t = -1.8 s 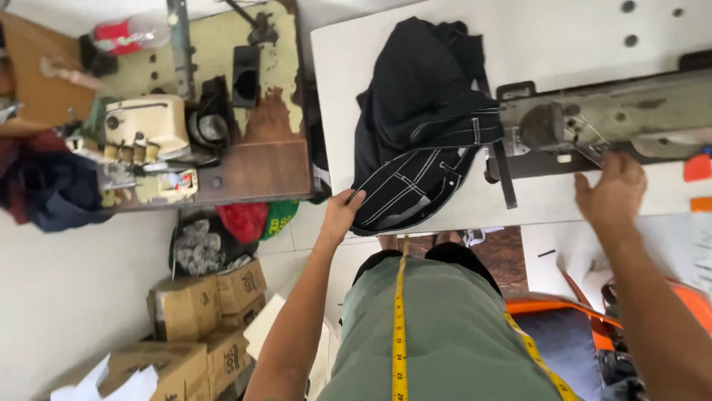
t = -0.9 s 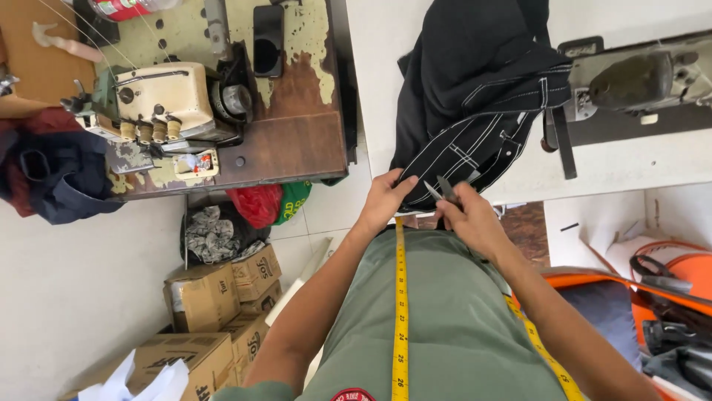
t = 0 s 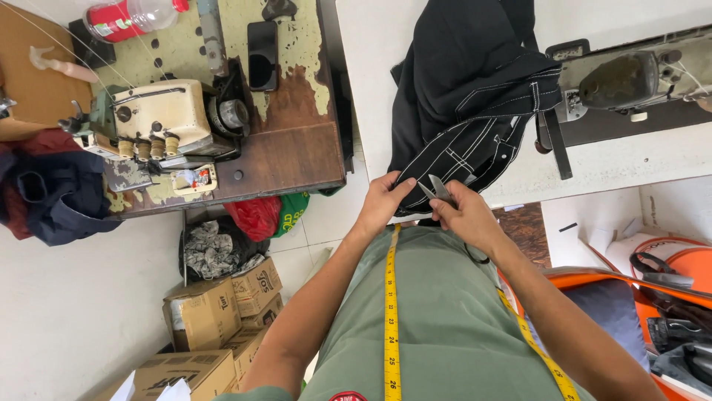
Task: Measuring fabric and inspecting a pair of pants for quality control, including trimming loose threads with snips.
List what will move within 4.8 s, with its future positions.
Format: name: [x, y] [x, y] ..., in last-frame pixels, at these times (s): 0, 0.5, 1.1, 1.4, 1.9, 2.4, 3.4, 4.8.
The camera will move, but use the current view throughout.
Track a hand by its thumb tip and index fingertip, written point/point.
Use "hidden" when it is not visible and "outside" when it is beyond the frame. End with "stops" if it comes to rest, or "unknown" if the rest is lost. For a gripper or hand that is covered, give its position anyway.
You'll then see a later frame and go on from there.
black pants with white stitching: [467, 98] [482, 101] [466, 106] [464, 106] [465, 105] [464, 102] [456, 91] [468, 100]
metal scissors: [443, 195] [449, 185] [446, 191] [444, 190] [444, 190] [454, 185] [452, 182] [440, 186]
right hand: [435, 204]/[435, 209] [434, 182]/[438, 187] [438, 198]/[440, 203] [434, 200]/[436, 203] [434, 199]/[435, 201] [428, 184]/[426, 182] [436, 182]/[428, 173] [436, 176]/[428, 182]

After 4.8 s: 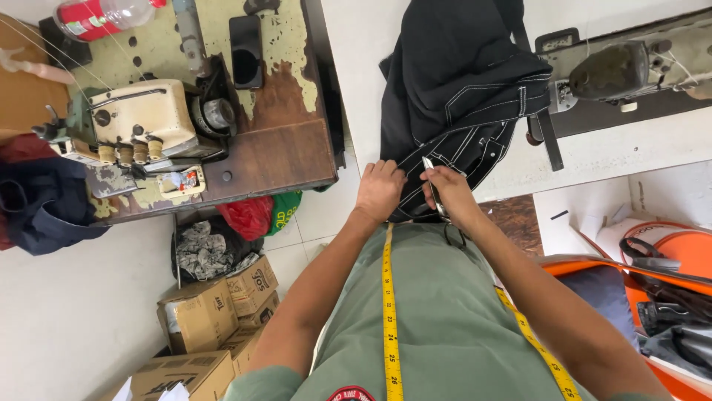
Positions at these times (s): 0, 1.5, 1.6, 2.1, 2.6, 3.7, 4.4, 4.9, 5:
black pants with white stitching: [458, 98] [489, 92] [494, 84] [465, 82] [460, 81] [450, 89] [450, 96] [451, 96] [455, 93]
metal scissors: [433, 182] [417, 181] [441, 173] [531, 79] [464, 122] [447, 136] [454, 139] [427, 168] [422, 176]
left hand: [405, 180]/[400, 177] outside outside/[463, 11] [416, 147]/[411, 151] [330, 148]/[323, 149] [303, 257]/[302, 252] [414, 155]/[418, 153] [385, 186]/[374, 182] [388, 187]/[384, 182]
right hand: [429, 171]/[421, 178] [411, 183]/[417, 181] [438, 178]/[443, 168] [500, 94]/[501, 87] [460, 123]/[451, 129] [441, 140]/[443, 153] [444, 140]/[449, 146] [425, 173]/[423, 185] [414, 184]/[418, 191]

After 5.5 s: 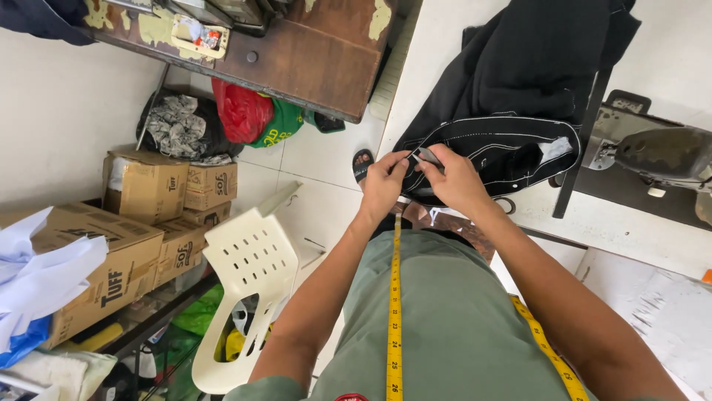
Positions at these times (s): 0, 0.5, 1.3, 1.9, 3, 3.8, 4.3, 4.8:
metal scissors: [431, 159] [436, 160] [447, 145] hidden [465, 140] [466, 147] [544, 165] [488, 163]
left hand: [405, 159]/[411, 152] [414, 160]/[419, 152] [424, 150]/[427, 146] [412, 135]/[410, 142] [431, 139]/[440, 136] [430, 149]/[438, 148] [410, 149]/[417, 146] [434, 157]/[445, 153]
right hand: [418, 165]/[419, 157] [426, 161]/[427, 159] [432, 146]/[436, 161] [410, 149]/[410, 160] [446, 141]/[441, 142] [453, 158]/[450, 162] [537, 147]/[534, 147] [459, 158]/[453, 156]

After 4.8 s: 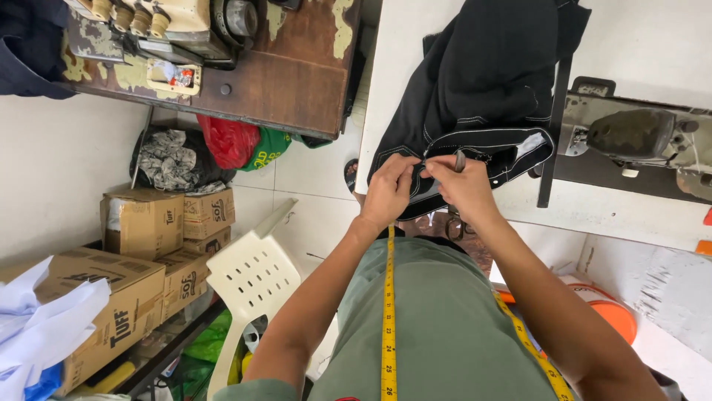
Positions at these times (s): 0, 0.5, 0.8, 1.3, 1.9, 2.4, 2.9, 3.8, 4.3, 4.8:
metal scissors: [459, 167] [458, 181] [467, 208] [431, 165] [433, 156] [459, 163] [467, 166] [439, 157] [441, 153] [479, 185]
left hand: [409, 166]/[420, 160] [409, 170]/[419, 163] [403, 161]/[409, 156] [408, 161]/[415, 155] [416, 162]/[422, 155] [419, 162]/[425, 154] [424, 161]/[430, 155] [420, 157]/[427, 150] [424, 158]/[432, 151] [420, 154]/[427, 146]
right hand: [431, 165]/[425, 164] [438, 161]/[439, 169] [448, 149]/[437, 157] [425, 166]/[418, 171] [422, 158]/[423, 172] [435, 159]/[430, 158] [442, 159]/[439, 163] [433, 158]/[427, 170] [432, 151]/[431, 168] [471, 128]/[459, 142]

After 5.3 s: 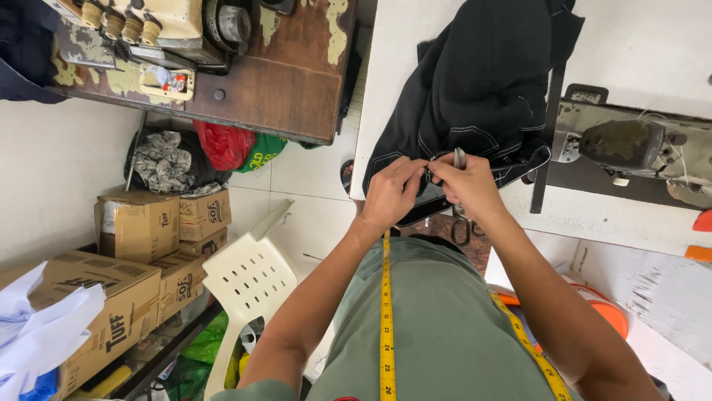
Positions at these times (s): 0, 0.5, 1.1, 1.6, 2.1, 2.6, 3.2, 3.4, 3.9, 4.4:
black pants with white stitching: [476, 109] [477, 106] [477, 112] [474, 112] [476, 114] [470, 94] [475, 91] [480, 88] stops
metal scissors: [459, 173] [498, 171] [456, 170] [463, 179] [471, 172] [503, 151] [443, 150] [443, 151] [456, 148] [451, 153]
left hand: [422, 169]/[428, 162] [403, 153]/[409, 149] [425, 161]/[430, 154] [436, 166]/[441, 155] [435, 167]/[442, 158] [412, 136]/[420, 132] [424, 133]/[434, 130] [425, 136]/[435, 132] [421, 144]/[432, 138] [426, 139]/[438, 133]
right hand: [432, 163]/[433, 169] [478, 157]/[477, 165] [451, 163]/[444, 166] [447, 163]/[446, 159] [456, 163]/[454, 165] [489, 141]/[490, 139] [436, 150]/[429, 150] [437, 151]/[428, 151] [449, 138]/[439, 147] [438, 156]/[434, 152]

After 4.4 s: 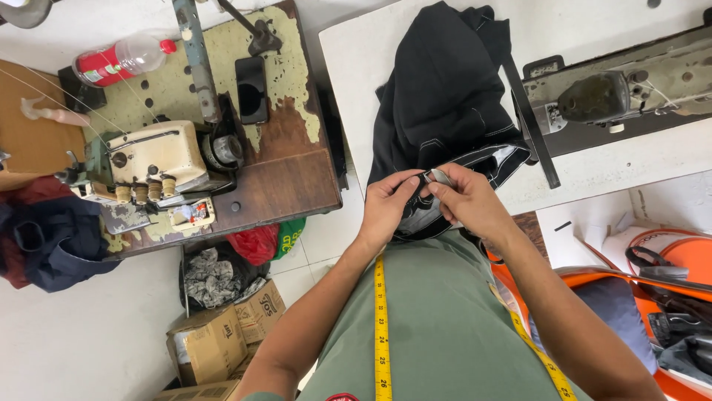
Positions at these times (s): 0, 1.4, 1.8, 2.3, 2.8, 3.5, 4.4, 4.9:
metal scissors: [442, 179] [453, 193] [454, 189] [445, 194] [438, 184] stops
right hand: [432, 186]/[427, 184] [431, 179]/[430, 177] [438, 178]/[439, 181] [447, 177]/[434, 190] [433, 187]/[425, 190] [430, 185]/[422, 185] stops

